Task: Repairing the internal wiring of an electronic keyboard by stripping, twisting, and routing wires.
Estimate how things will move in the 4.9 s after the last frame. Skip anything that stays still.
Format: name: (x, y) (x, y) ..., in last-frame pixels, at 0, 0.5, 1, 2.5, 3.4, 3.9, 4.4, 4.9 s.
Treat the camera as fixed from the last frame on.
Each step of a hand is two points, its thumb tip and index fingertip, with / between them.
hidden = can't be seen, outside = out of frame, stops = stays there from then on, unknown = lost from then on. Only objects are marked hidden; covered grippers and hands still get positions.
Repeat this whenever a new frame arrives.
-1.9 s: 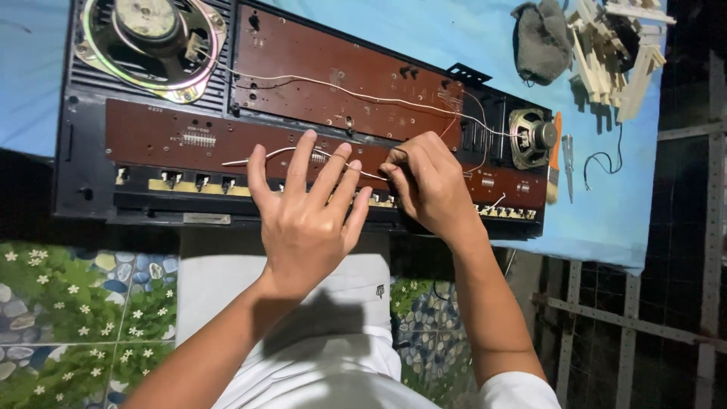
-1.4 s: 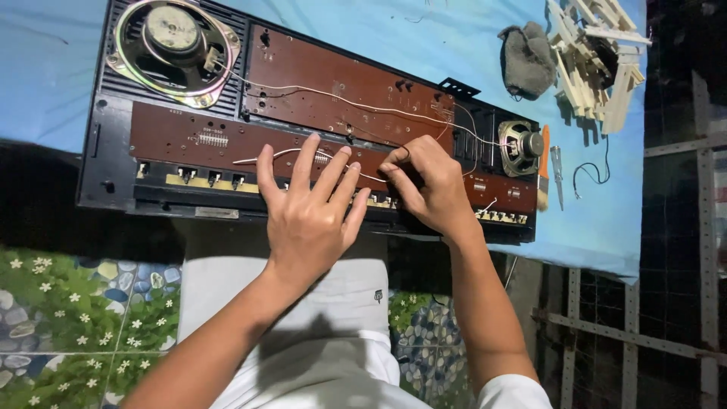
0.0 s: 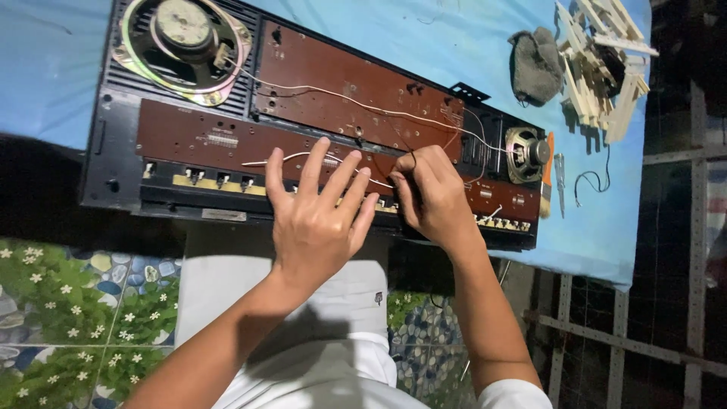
thin black wire: (407, 148) (410, 150) (413, 149) (404, 144) (414, 243) (363, 245) (361, 259) (358, 265)
left hand: (374, 196)/(366, 172) (373, 196)/(366, 172) (374, 196)/(367, 172) (368, 196)/(363, 172) (415, 275)/(417, 240) (357, 294)/(377, 280) (369, 309)/(373, 303) (355, 304)/(367, 301)
right hand: (398, 174)/(399, 168) (396, 173)/(398, 170) (398, 175)/(400, 170) (389, 174)/(394, 172) (387, 272)/(385, 262) (356, 301)/(352, 285) (343, 306)/(335, 299) (332, 314)/(334, 277)

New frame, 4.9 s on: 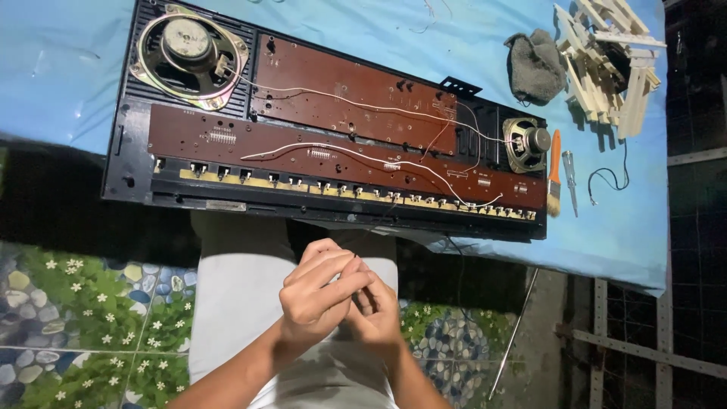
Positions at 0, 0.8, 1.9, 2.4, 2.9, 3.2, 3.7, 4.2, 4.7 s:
thin black wire: (363, 252) (365, 241) (396, 259) (427, 179) (411, 169) (406, 170) stops
left hand: (359, 282)/(369, 277) (358, 277)/(369, 279) (360, 285)/(373, 282) (311, 270)/(325, 269) (306, 270)/(317, 269) stops
right hand: (344, 304)/(345, 269) (366, 287)/(363, 251) (422, 218)/(431, 196) (430, 183)/(430, 174) (414, 168)/(416, 164) (409, 169)/(413, 165) (409, 168)/(414, 166) (405, 167)/(412, 165) (405, 161)/(410, 160)

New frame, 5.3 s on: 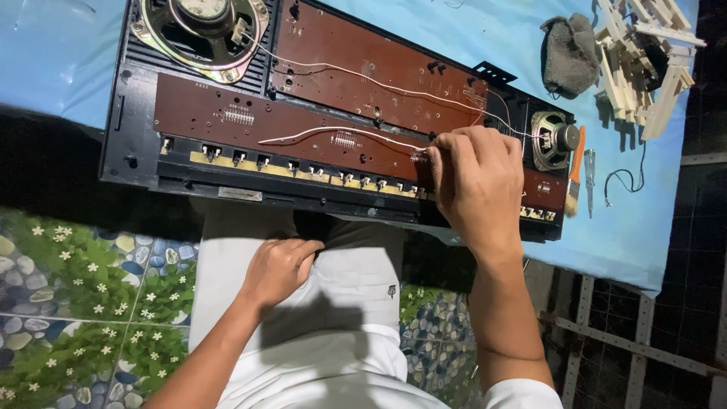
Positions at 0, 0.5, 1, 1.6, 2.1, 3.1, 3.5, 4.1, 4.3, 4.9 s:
right hand: (431, 141)/(437, 143) (427, 153)/(432, 153) (429, 157)/(431, 158) (430, 158)/(432, 157) (428, 158)/(429, 158) (429, 156)/(422, 155) (424, 153)/(421, 154) (419, 148)/(424, 148) (420, 146)/(423, 147) (414, 146)/(422, 144)

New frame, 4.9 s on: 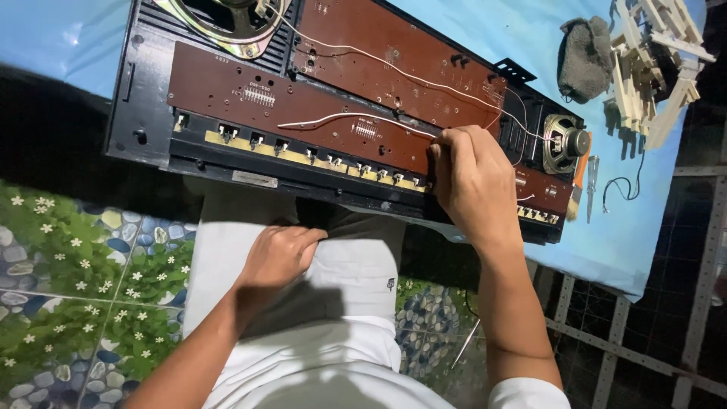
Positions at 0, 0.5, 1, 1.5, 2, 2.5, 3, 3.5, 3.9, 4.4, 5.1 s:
thin black wire: hidden hidden hidden (434, 138) (433, 138) (428, 137) (425, 135) (461, 138) (462, 142) (472, 113) (448, 102)
left hand: (312, 235)/(322, 238) (313, 234)/(321, 238) (338, 246)/(354, 233) (421, 200)/(431, 175) (427, 184)/(422, 142) (420, 185)/(422, 140) (412, 180)/(421, 143) (413, 177)/(425, 135) stops
right hand: (435, 139)/(442, 138) (435, 139)/(440, 140) (434, 138)/(440, 138) (435, 140)/(437, 136) (435, 141)/(434, 137) (436, 141)/(433, 134) (433, 136)/(431, 130) (503, 160)/(502, 132) (520, 180)/(505, 141) (519, 111)/(516, 95) (474, 64)/(469, 55)

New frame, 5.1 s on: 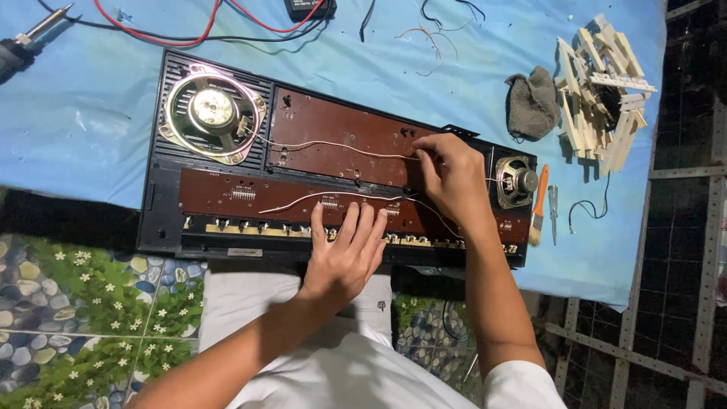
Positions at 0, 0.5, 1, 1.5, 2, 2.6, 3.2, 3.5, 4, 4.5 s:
right hand: (421, 150)/(416, 145) (411, 151)/(414, 142) (407, 151)/(410, 141) (408, 151)/(412, 144) (406, 152)/(409, 144) (404, 152)/(405, 143) (398, 153)/(399, 142) (407, 153)/(415, 142) (403, 150)/(416, 139) (398, 151)/(399, 137)

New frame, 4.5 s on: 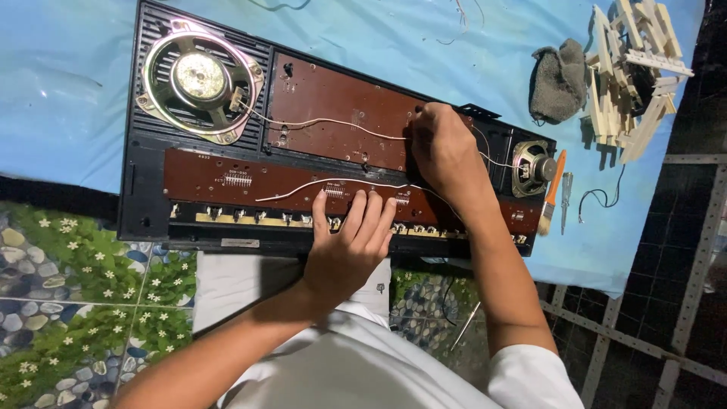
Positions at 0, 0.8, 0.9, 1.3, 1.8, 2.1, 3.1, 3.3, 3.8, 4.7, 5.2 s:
thin black wire: (408, 172) (407, 171) (408, 171) (415, 168) (413, 166) (411, 167) hidden hidden (409, 174) (420, 158) (420, 155)
right hand: (413, 131)/(417, 116) (412, 124)/(425, 128) (411, 125)/(425, 123) (428, 134)/(430, 122) (423, 130)/(424, 130) (420, 130)/(424, 131) (415, 128)/(422, 123) (417, 125)/(421, 124) (422, 134)/(427, 121) (408, 191)/(403, 185) (403, 193)/(406, 188)

